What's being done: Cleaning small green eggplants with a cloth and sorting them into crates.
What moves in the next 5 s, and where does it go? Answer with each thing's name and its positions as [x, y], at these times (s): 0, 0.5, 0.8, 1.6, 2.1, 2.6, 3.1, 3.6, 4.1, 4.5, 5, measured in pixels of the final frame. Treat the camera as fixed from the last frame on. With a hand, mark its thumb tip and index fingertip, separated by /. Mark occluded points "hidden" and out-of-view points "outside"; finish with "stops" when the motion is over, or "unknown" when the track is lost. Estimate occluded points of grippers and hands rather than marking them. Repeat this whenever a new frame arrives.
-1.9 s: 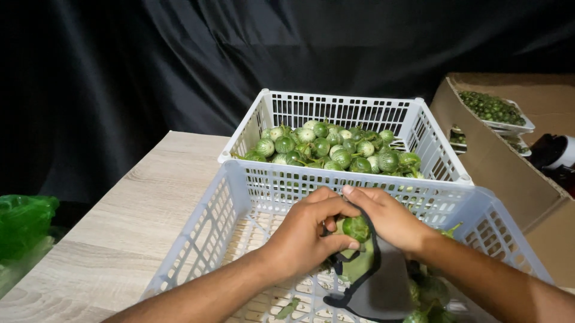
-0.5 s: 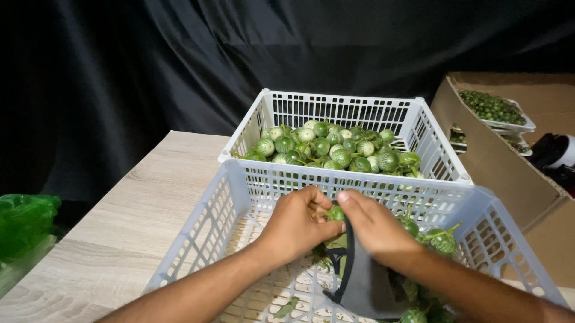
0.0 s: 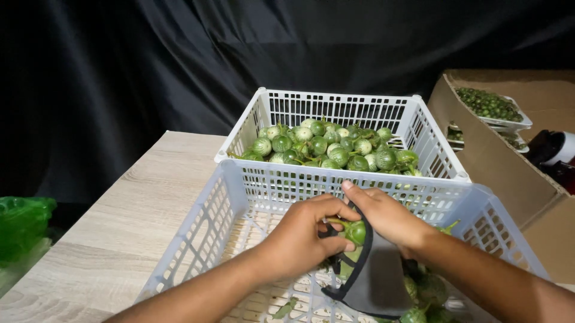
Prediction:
gray and green cloth with black trim: [370, 274] [365, 267] [368, 270] [374, 261] [367, 265] [381, 265] [371, 268] [372, 268] [362, 267] [362, 268] [355, 266]
small green eggplant: [357, 232] [345, 219] [349, 222] [362, 215] [350, 217] [369, 229] [354, 220] [365, 216] [350, 202] [339, 205] [296, 155]
left hand: [354, 246]/[359, 221] [350, 229]/[349, 206] [346, 235]/[355, 212] [361, 234]/[358, 205] [354, 235]/[339, 208] [366, 241]/[377, 216] [359, 237]/[351, 213] [365, 234]/[361, 203] [353, 218]/[343, 197] [344, 219]/[331, 203] [301, 163]/[294, 152]
right hand: [343, 182]/[332, 213] [348, 179]/[336, 213] [348, 182]/[333, 191] [363, 165]/[358, 193] [352, 180]/[354, 204] [353, 178]/[347, 198] [355, 178]/[329, 205] [363, 175]/[338, 194] [360, 170]/[350, 208] [346, 186]/[352, 209] [323, 230]/[337, 225]

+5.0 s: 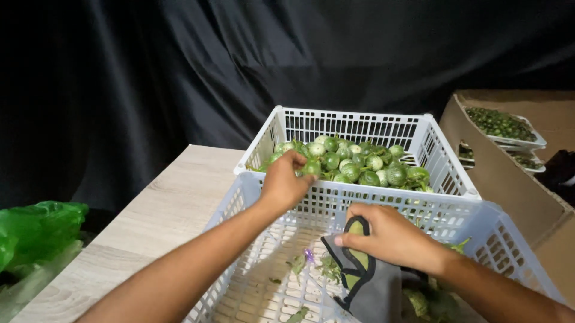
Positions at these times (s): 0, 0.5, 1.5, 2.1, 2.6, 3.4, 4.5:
gray and green cloth with black trim: [367, 278] [370, 268] [373, 255] [378, 251] [365, 274] [362, 278] [367, 273]
small green eggplant: [311, 170] [302, 146] hidden hidden hidden hidden hidden
striped green eggplant: hidden hidden hidden [342, 242] [328, 215] [340, 214] [357, 220]
left hand: [315, 177]/[309, 167] [305, 150]/[297, 141] outside/[353, 313] [351, 261]/[344, 238] [340, 227]/[319, 201] [352, 235]/[342, 209] [353, 240]/[356, 200]
right hand: [336, 242]/[349, 238] [365, 235]/[369, 227] [371, 190]/[370, 196] [376, 180]/[375, 189] [345, 213]/[340, 194] [350, 205]/[341, 184] [361, 186]/[346, 204]

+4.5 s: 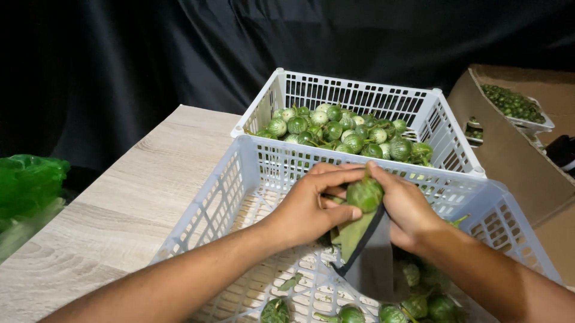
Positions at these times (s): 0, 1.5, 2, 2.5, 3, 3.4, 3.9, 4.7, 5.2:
gray and green cloth with black trim: [368, 247] [370, 265] [376, 265] [367, 264] [373, 269] [377, 268] [370, 272] [370, 265] [371, 264]
striped green eggplant: [364, 194] [353, 213] [371, 208] [339, 192] [357, 209] [371, 218] [352, 210] [346, 203] [357, 201]
left hand: [358, 213]/[365, 172] [350, 237]/[355, 196] [363, 236]/[379, 190] [347, 210]/[337, 187] [359, 230]/[361, 190] [360, 236]/[382, 202] [346, 228]/[352, 192] [350, 210]/[339, 199] [355, 215]/[353, 190]
right hand: [369, 159]/[352, 177] [357, 179]/[335, 184] [359, 177]/[347, 185] [350, 183]/[344, 150] [360, 168]/[369, 204] [358, 168]/[351, 204] [355, 170]/[339, 194] [364, 174]/[342, 183] [358, 168]/[345, 195]

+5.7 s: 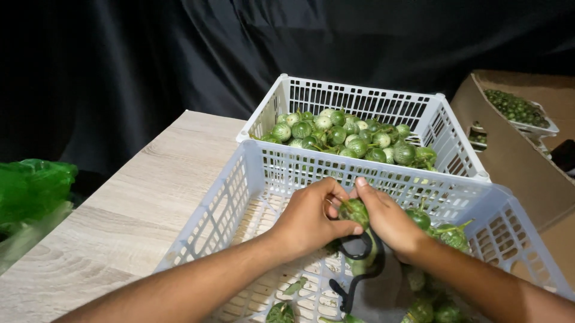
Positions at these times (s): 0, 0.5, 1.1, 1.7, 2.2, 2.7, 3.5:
gray and green cloth with black trim: [373, 274] [375, 249] [372, 262] [376, 261] stops
striped green eggplant: [353, 214] [350, 213] [337, 204] [324, 197] [352, 188] [362, 196] [358, 201]
left hand: [359, 232]/[344, 204] [359, 220]/[347, 198] [343, 220]/[340, 185] [327, 222]/[325, 187] [358, 217]/[353, 167] [366, 228]/[372, 172] [363, 233]/[362, 182]
right hand: [356, 180]/[341, 210] [377, 173]/[357, 161] [368, 204]/[343, 192] [380, 216]/[371, 218] [374, 221]/[382, 226] stops

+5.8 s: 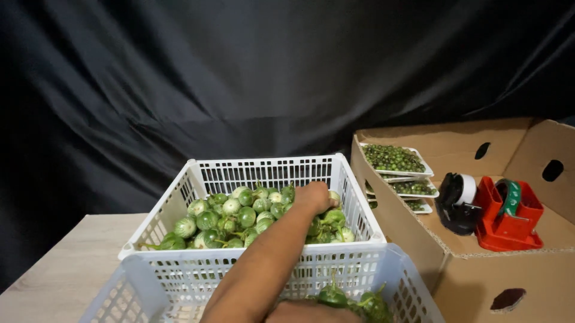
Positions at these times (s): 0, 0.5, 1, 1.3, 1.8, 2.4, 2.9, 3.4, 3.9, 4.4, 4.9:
gray and green cloth with black trim: hidden outside outside outside [292, 322] outside outside outside outside outside outside
striped green eggplant: hidden hidden hidden outside [232, 315] outside outside outside outside outside [228, 322]
left hand: [336, 202]/[324, 196] [319, 199]/[318, 191] outside outside [256, 288]/[259, 271] [257, 313]/[259, 292] outside/[260, 299] outside/[245, 294] outside/[254, 294] outside/[263, 291] outside/[250, 296]

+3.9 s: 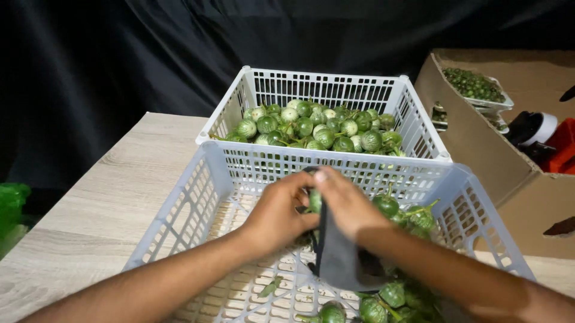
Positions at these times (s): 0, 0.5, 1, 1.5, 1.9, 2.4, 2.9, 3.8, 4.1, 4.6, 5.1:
gray and green cloth with black trim: [341, 247] [350, 245] [341, 256] [342, 235] [343, 244] [350, 239] [352, 248] [352, 246] [348, 236] [344, 249] [351, 245]
striped green eggplant: [315, 201] [326, 203] [308, 202] [317, 189] [316, 189] [326, 195] [332, 204] [332, 205] [328, 186] [318, 195] [331, 197]
left hand: [323, 220]/[318, 191] [331, 228]/[332, 187] [321, 218]/[311, 193] [326, 198]/[320, 179] [327, 208]/[313, 187] [331, 220]/[326, 188] [329, 226]/[337, 187] [330, 223]/[337, 189] [321, 201]/[321, 183] [326, 214]/[314, 191] [330, 223]/[332, 168]
right hand: [320, 177]/[315, 173] [325, 158]/[313, 191] [313, 188]/[307, 174] [329, 154]/[314, 176] [327, 177]/[311, 165] [336, 166]/[333, 179] [334, 173]/[334, 186] [329, 172]/[328, 185] [339, 162]/[338, 174] [324, 177]/[322, 184] [335, 164]/[333, 181]

